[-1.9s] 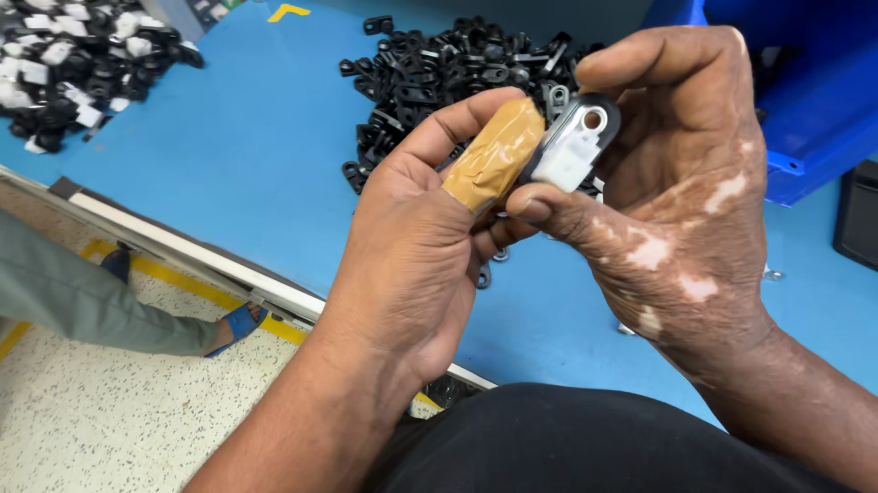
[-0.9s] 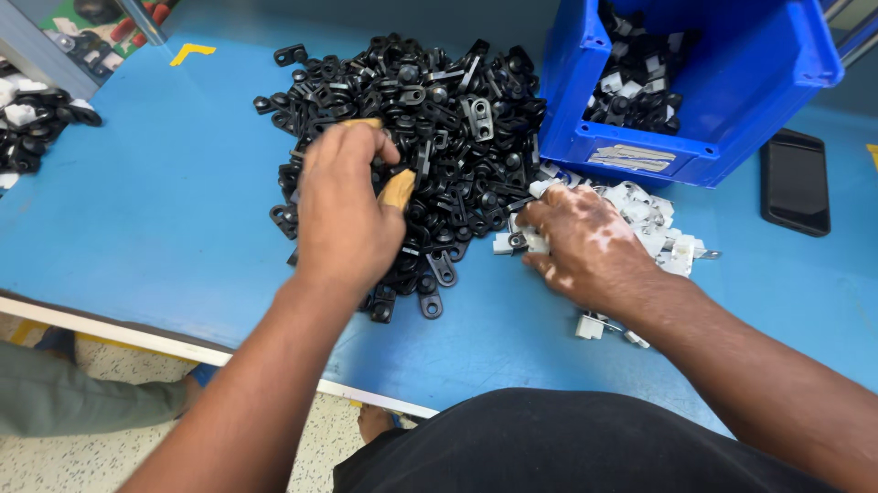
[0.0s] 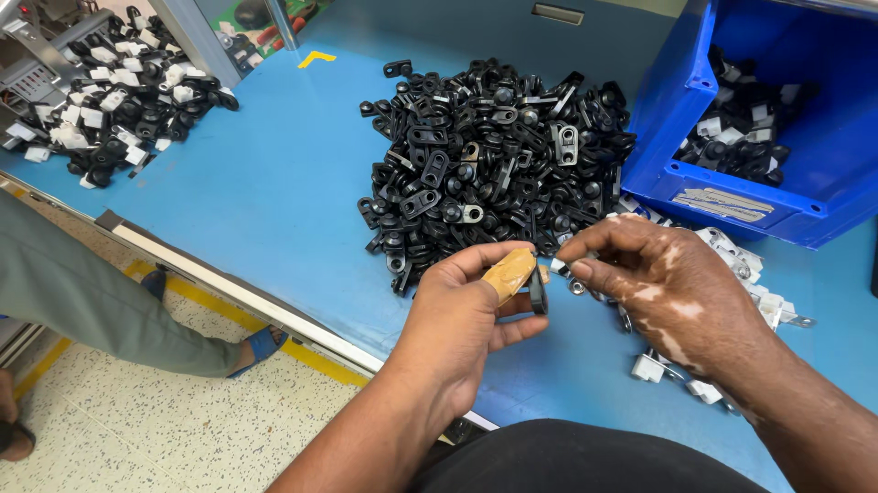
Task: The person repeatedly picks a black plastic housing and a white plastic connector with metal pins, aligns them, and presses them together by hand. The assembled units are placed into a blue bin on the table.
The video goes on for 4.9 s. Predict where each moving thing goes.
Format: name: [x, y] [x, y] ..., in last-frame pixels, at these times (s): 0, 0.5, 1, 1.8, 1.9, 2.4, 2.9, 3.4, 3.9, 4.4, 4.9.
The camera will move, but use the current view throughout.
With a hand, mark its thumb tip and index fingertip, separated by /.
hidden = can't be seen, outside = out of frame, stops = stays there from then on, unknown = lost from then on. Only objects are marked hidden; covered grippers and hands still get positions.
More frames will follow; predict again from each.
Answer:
black plastic housing: [538, 289] [534, 291] [519, 288] [512, 290] [512, 290] [513, 291] [514, 291] [518, 293] [524, 293] [534, 290] [548, 283]
white connector with metal pin: [565, 266] [571, 272] [581, 267] [569, 275] [569, 275] [570, 277] [568, 278] [572, 281] [580, 279] [590, 276] [607, 272]
left hand: [510, 291]/[533, 253] [504, 287]/[526, 255] [491, 284]/[511, 255] [483, 277]/[502, 256] [482, 278]/[501, 258] [486, 276]/[503, 260] [484, 283]/[504, 261] [483, 294]/[510, 261] [495, 292]/[519, 262] [502, 286]/[528, 259] [518, 278]/[544, 250]
right hand: [577, 274]/[566, 262] [565, 286]/[558, 263] [575, 291]/[577, 266] [569, 295]/[568, 274] [568, 295]/[567, 275] [565, 295]/[563, 276] [568, 300]/[566, 279] [571, 303]/[568, 282] [575, 302]/[574, 280] [589, 299]/[587, 273] [602, 295]/[604, 273]

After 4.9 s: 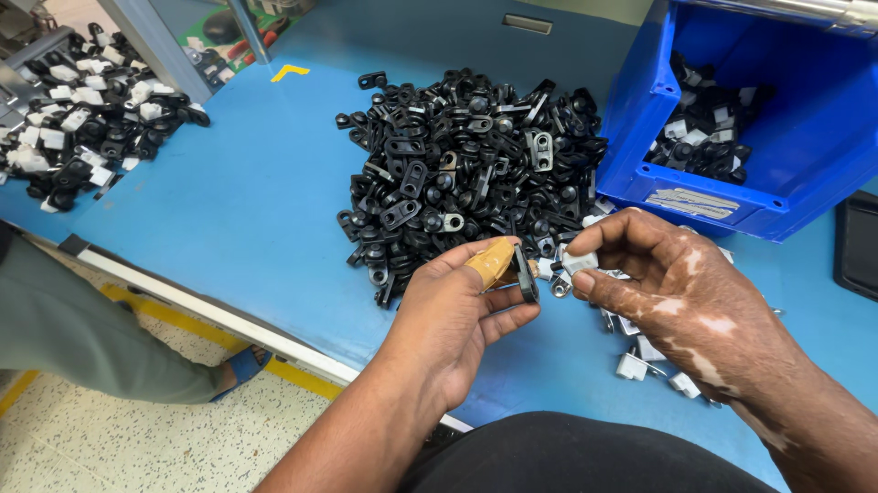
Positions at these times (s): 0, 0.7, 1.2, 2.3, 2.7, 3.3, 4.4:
black plastic housing: [524, 275] [572, 221] [618, 203] [639, 210] hidden hidden [708, 152]
white connector with metal pin: [580, 262] [627, 187] [654, 196] [701, 160] [714, 159] [738, 165] [697, 193]
left hand: [494, 272]/[518, 244] [535, 228]/[568, 223] [583, 190]/[612, 190] [649, 165]/[649, 120] [647, 168]/[654, 126] [626, 158]/[605, 96] [638, 166]/[667, 111]
right hand: [576, 284]/[577, 263] [632, 208]/[653, 161] [650, 220]/[654, 180] [670, 200]/[735, 138] [680, 186]/[755, 142] [674, 188]/[698, 175] [630, 221]/[731, 165]

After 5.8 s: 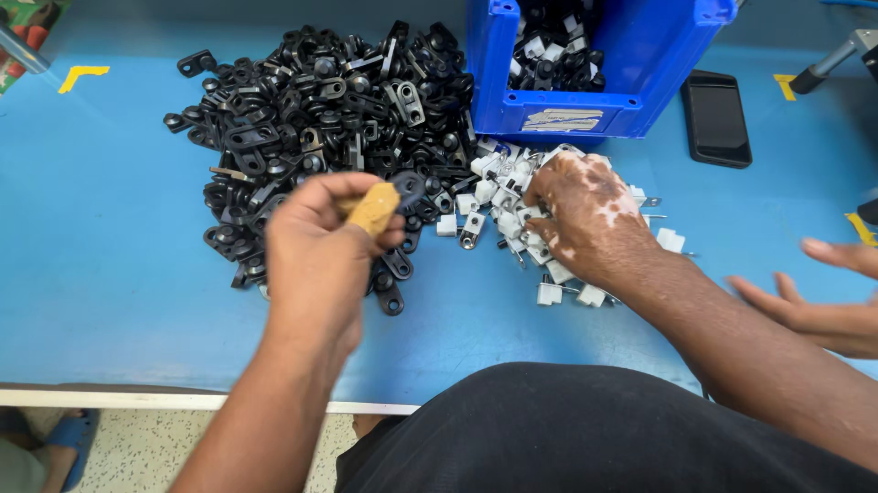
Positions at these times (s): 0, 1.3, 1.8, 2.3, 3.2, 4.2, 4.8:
black plastic housing: [403, 190] [473, 229] [476, 233] [461, 226] [478, 228] [467, 228] [468, 226]
left hand: [385, 203]/[383, 179] [446, 218]/[463, 197] [448, 209]/[468, 200] [427, 208]/[448, 189] [443, 211]/[474, 198] [434, 229]/[464, 191] [437, 223]/[460, 191]
right hand: [531, 230]/[539, 210] [531, 193]/[533, 146] [525, 179]/[520, 131] [512, 194]/[506, 158] [520, 191]/[517, 153] [521, 199]/[518, 164] [521, 202]/[516, 162]

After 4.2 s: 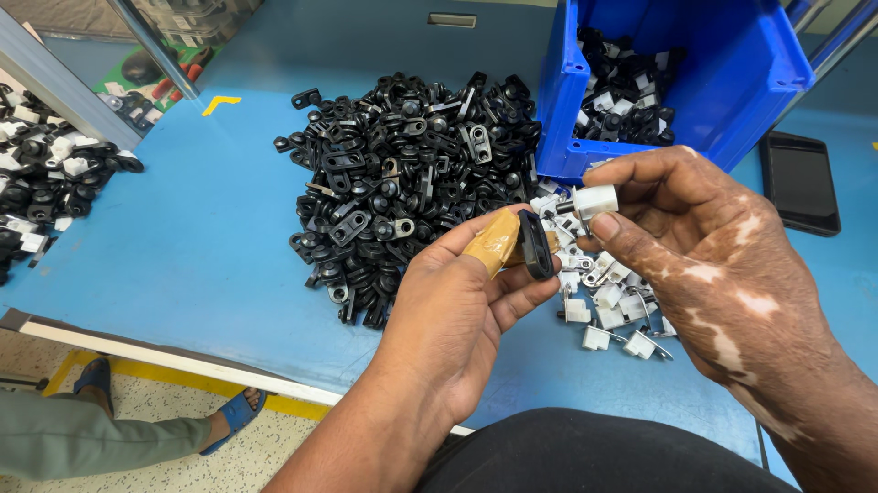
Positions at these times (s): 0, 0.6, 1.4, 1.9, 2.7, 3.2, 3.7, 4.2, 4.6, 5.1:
black plastic housing: [535, 245] [536, 244] [533, 241] [555, 212] [654, 203] [637, 194] [672, 161] hidden hidden hidden
white connector with metal pin: [594, 203] [593, 203] [593, 202] [619, 174] [671, 155] [688, 142] [712, 144] [741, 160] [701, 167] [660, 191]
left hand: [504, 242]/[536, 211] [507, 237]/[532, 211] [503, 237]/[528, 209] [524, 205]/[555, 187] [618, 178]/[635, 155] [613, 173]/[621, 131] [628, 163]/[652, 120] [663, 139]/[664, 102] [610, 160]/[619, 103] [623, 181]/[618, 125]
right hand: [594, 223]/[593, 190] [594, 226]/[592, 188] [597, 226]/[593, 191] [618, 203]/[624, 150] [667, 181]/[675, 136] [653, 178]/[715, 114] [687, 164]/[757, 119] [669, 157]/[703, 139] [651, 161]/[682, 128] [627, 214]/[698, 155]

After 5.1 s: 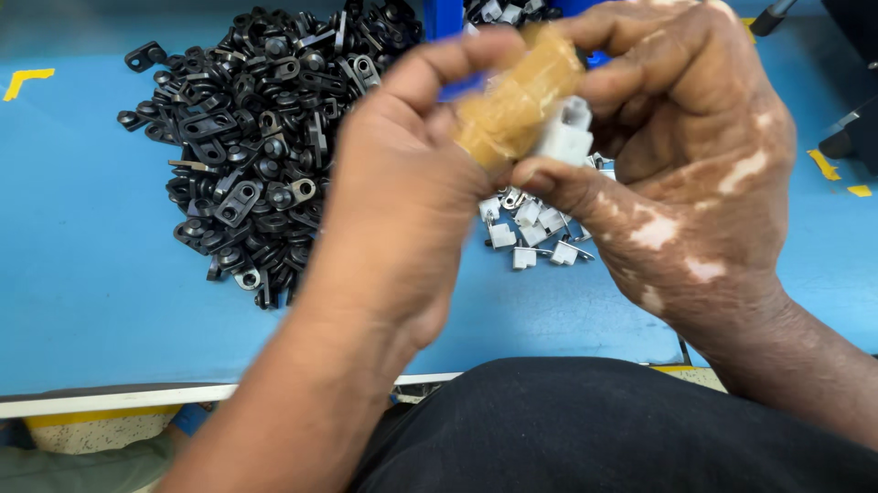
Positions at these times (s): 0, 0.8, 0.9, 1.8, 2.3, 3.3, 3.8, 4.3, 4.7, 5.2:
black plastic housing: hidden [541, 142] [508, 218] hidden hidden hidden hidden hidden hidden hidden
white connector with metal pin: [565, 137] [561, 161] [527, 223] hidden hidden hidden hidden hidden hidden hidden
black plastic housing: hidden hidden hidden [451, 196] [527, 198] [549, 168] [574, 160] [575, 91] stops
white connector with metal pin: hidden hidden hidden [535, 244] [566, 171] [581, 118] [627, 94] [670, 41] [648, 73] [587, 100]
left hand: [524, 130]/[508, 62] [512, 139]/[528, 139] [465, 156]/[502, 172] [426, 221]/[434, 177] [500, 217]/[521, 161] [516, 160]/[523, 108] [565, 113]/[565, 68] [527, 119]/[538, 49] [546, 87]/[527, 24] [504, 98]/[505, 33]
right hand: [531, 175]/[600, 88] [525, 222]/[566, 143] [511, 272]/[521, 208] [527, 257]/[527, 240] [564, 195]/[572, 156] [580, 155]/[598, 87] [603, 116]/[661, 60] [628, 95]/[660, 60] [560, 80]/[584, 48] [539, 111]/[568, 60]

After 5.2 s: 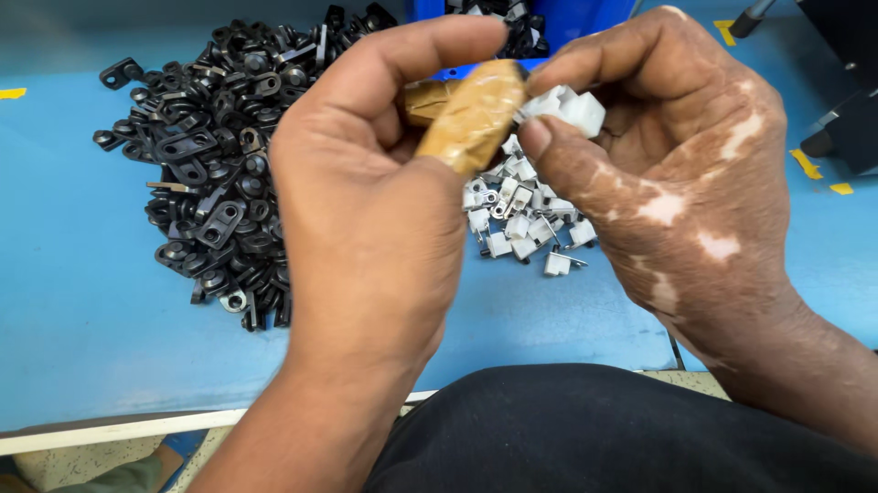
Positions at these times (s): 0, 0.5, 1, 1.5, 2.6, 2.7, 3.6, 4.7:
black plastic housing: [555, 100] [555, 98] [545, 129] hidden hidden hidden hidden hidden
white connector with metal pin: [568, 111] [548, 151] [559, 150] [552, 203] hidden hidden hidden hidden
black plastic housing: hidden hidden hidden hidden [463, 243] [491, 238] [501, 148] [534, 142]
white connector with metal pin: hidden hidden hidden hidden [529, 206] [516, 196] [531, 122] [609, 112]
left hand: [484, 110]/[482, 43] [504, 135]/[508, 85] [497, 151]/[519, 115] [413, 273]/[414, 248] [439, 229]/[447, 212] [458, 215]/[470, 211] [504, 182]/[500, 115] [492, 128]/[494, 101]
right hand: [520, 123]/[548, 71] [494, 203]/[564, 117] [534, 206]/[601, 138] [547, 228]/[547, 182] [514, 225]/[513, 210] [507, 218]/[496, 187] [534, 150]/[535, 124] [568, 156]/[601, 102]

